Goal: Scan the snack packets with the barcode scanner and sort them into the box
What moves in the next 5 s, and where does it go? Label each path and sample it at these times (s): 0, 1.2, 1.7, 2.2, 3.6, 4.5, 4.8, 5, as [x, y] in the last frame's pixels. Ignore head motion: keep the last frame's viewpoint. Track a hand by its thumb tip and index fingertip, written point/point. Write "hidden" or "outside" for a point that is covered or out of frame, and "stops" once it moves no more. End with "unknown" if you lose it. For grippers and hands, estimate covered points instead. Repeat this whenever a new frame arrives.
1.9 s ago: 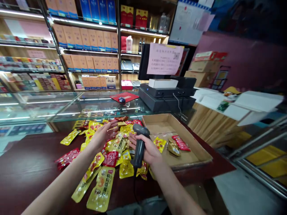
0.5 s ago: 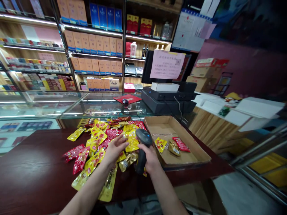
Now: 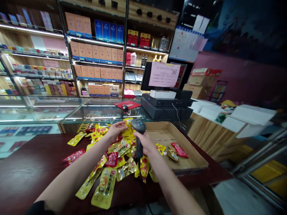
black handheld barcode scanner: [139, 137] [140, 134] [151, 137] hidden [135, 158] [141, 155] [139, 145] [139, 142]
small yellow snack packet: [128, 127] [129, 127] [139, 133] [164, 129] [156, 138] stops
gold foil snack packet: [127, 170] [127, 170] [127, 170] [127, 170] [127, 170] [130, 151] [128, 136] [127, 128]
left hand: [129, 128]/[126, 124] [130, 128]/[127, 124] [131, 120]/[136, 130] [155, 114]/[163, 126] [119, 164]/[129, 178] [131, 152]/[130, 151] [132, 139]/[129, 139] [131, 132]/[129, 130]
right hand: [134, 133]/[134, 130] [135, 129]/[136, 129] [146, 131]/[147, 131] unknown

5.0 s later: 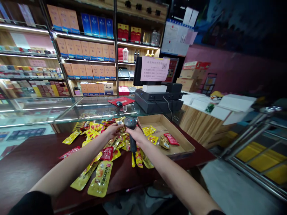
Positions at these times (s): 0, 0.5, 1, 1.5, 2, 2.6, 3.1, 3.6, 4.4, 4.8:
black handheld barcode scanner: [132, 133] [131, 133] [132, 133] [136, 132] [153, 130] [165, 123] [129, 152] [121, 170] [137, 139] [132, 139]
gold foil snack packet: [120, 122] [121, 120] [121, 119] [124, 125] [141, 127] [155, 132] [166, 136] stops
long pale-yellow snack packet: [100, 179] [100, 179] [100, 179] [100, 179] [100, 179] [100, 179] [100, 179] [104, 178] [120, 134] [123, 122]
left hand: [125, 125]/[122, 125] [125, 123]/[123, 121] [125, 124]/[123, 121] [126, 126]/[125, 125] [134, 112]/[142, 121] [142, 110]/[146, 117] [105, 137]/[108, 138] [101, 171]/[103, 166] [120, 129]/[119, 127] [123, 118]/[122, 116]
right hand: [126, 131]/[125, 129] [124, 130]/[125, 129] [125, 131]/[126, 130] [131, 128]/[132, 127] [149, 125]/[149, 124] [162, 119]/[161, 117] [123, 147]/[122, 145] [115, 166]/[116, 163] [131, 137]/[130, 140] [126, 138]/[128, 141]

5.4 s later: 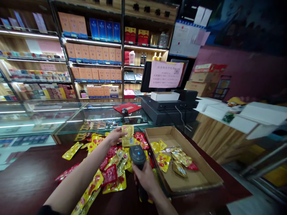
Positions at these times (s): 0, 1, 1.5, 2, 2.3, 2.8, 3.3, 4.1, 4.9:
black handheld barcode scanner: [139, 166] [154, 168] [197, 145] [176, 143] [143, 162] [132, 177] [133, 172] [140, 166] [138, 174]
long pale-yellow snack packet: [128, 136] [136, 148] [170, 138] [171, 143] [173, 146] stops
long pale-yellow snack packet: [118, 163] [118, 163] [118, 163] [118, 163] [118, 163] [119, 161] [122, 161] [125, 154] [128, 144]
left hand: [129, 133]/[127, 129] [136, 140]/[137, 138] [165, 120]/[176, 133] unknown
right hand: [132, 163]/[134, 169] [146, 163]/[145, 158] [189, 138]/[187, 136] [171, 137]/[168, 135] [138, 156]/[136, 154] [127, 170]/[127, 165] [129, 169]/[129, 163] [133, 162]/[133, 157] [131, 170]/[132, 176]

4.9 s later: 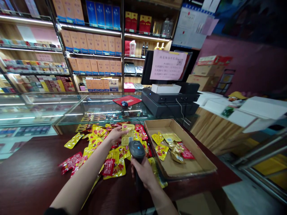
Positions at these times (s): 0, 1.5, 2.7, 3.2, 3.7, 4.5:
black handheld barcode scanner: [137, 161] [214, 177] [110, 182] [120, 160] [142, 150] [140, 156]
long pale-yellow snack packet: [128, 134] [186, 164] stops
small yellow snack packet: hidden hidden [95, 168] [108, 155] [128, 146] [132, 126]
left hand: [130, 132]/[128, 129] [174, 133]/[177, 146] [93, 169]/[94, 167] [105, 161]/[109, 153] [129, 143]/[127, 142] [133, 125]/[130, 125]
right hand: [131, 158]/[132, 163] [205, 163]/[200, 158] [102, 177]/[100, 173] [113, 159]/[112, 154] [136, 147]/[134, 142] [130, 150]/[133, 153]

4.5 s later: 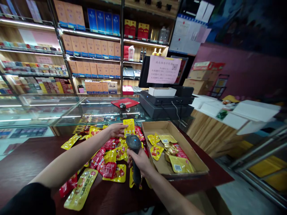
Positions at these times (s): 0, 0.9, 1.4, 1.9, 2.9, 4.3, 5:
black handheld barcode scanner: [135, 155] [134, 153] [151, 140] [148, 145] [141, 154] [135, 135] [135, 135]
small yellow snack packet: [129, 127] [128, 128] [138, 133] [157, 138] stops
small yellow snack packet: hidden hidden hidden hidden [131, 144] [125, 127] [125, 126]
left hand: [129, 126]/[127, 126] [129, 128]/[125, 127] [132, 121]/[136, 128] [148, 111]/[151, 122] [111, 141]/[120, 144] [128, 127]/[126, 124] [128, 128]/[126, 124]
right hand: [126, 149]/[129, 152] [126, 147]/[128, 150] [146, 132]/[145, 131] unknown

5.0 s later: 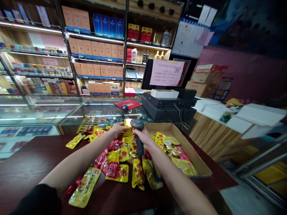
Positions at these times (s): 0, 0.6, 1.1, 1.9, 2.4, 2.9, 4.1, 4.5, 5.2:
black handheld barcode scanner: [139, 136] [165, 125] [185, 129] [131, 162] [128, 173] [137, 142] [135, 148] [135, 147] [156, 139]
small yellow snack packet: [128, 127] [149, 125] [163, 134] [163, 134] [163, 134] [163, 134] [163, 134] [163, 134] hidden
red snack packet: [112, 170] [112, 170] [112, 170] [112, 170] [112, 170] [126, 147] [130, 123] [133, 127] [140, 133]
left hand: [132, 129]/[129, 125] [142, 111]/[151, 120] [156, 113]/[162, 124] [88, 151]/[100, 153] [103, 162]/[104, 157] [126, 149]/[126, 148] [132, 122]/[130, 122] unknown
right hand: [132, 132]/[133, 132] [159, 121]/[158, 121] [178, 122]/[180, 123] [126, 158]/[124, 155] [121, 175]/[121, 167] [131, 142]/[131, 139] [129, 143]/[130, 145] [129, 143]/[130, 145] [151, 133]/[150, 132]

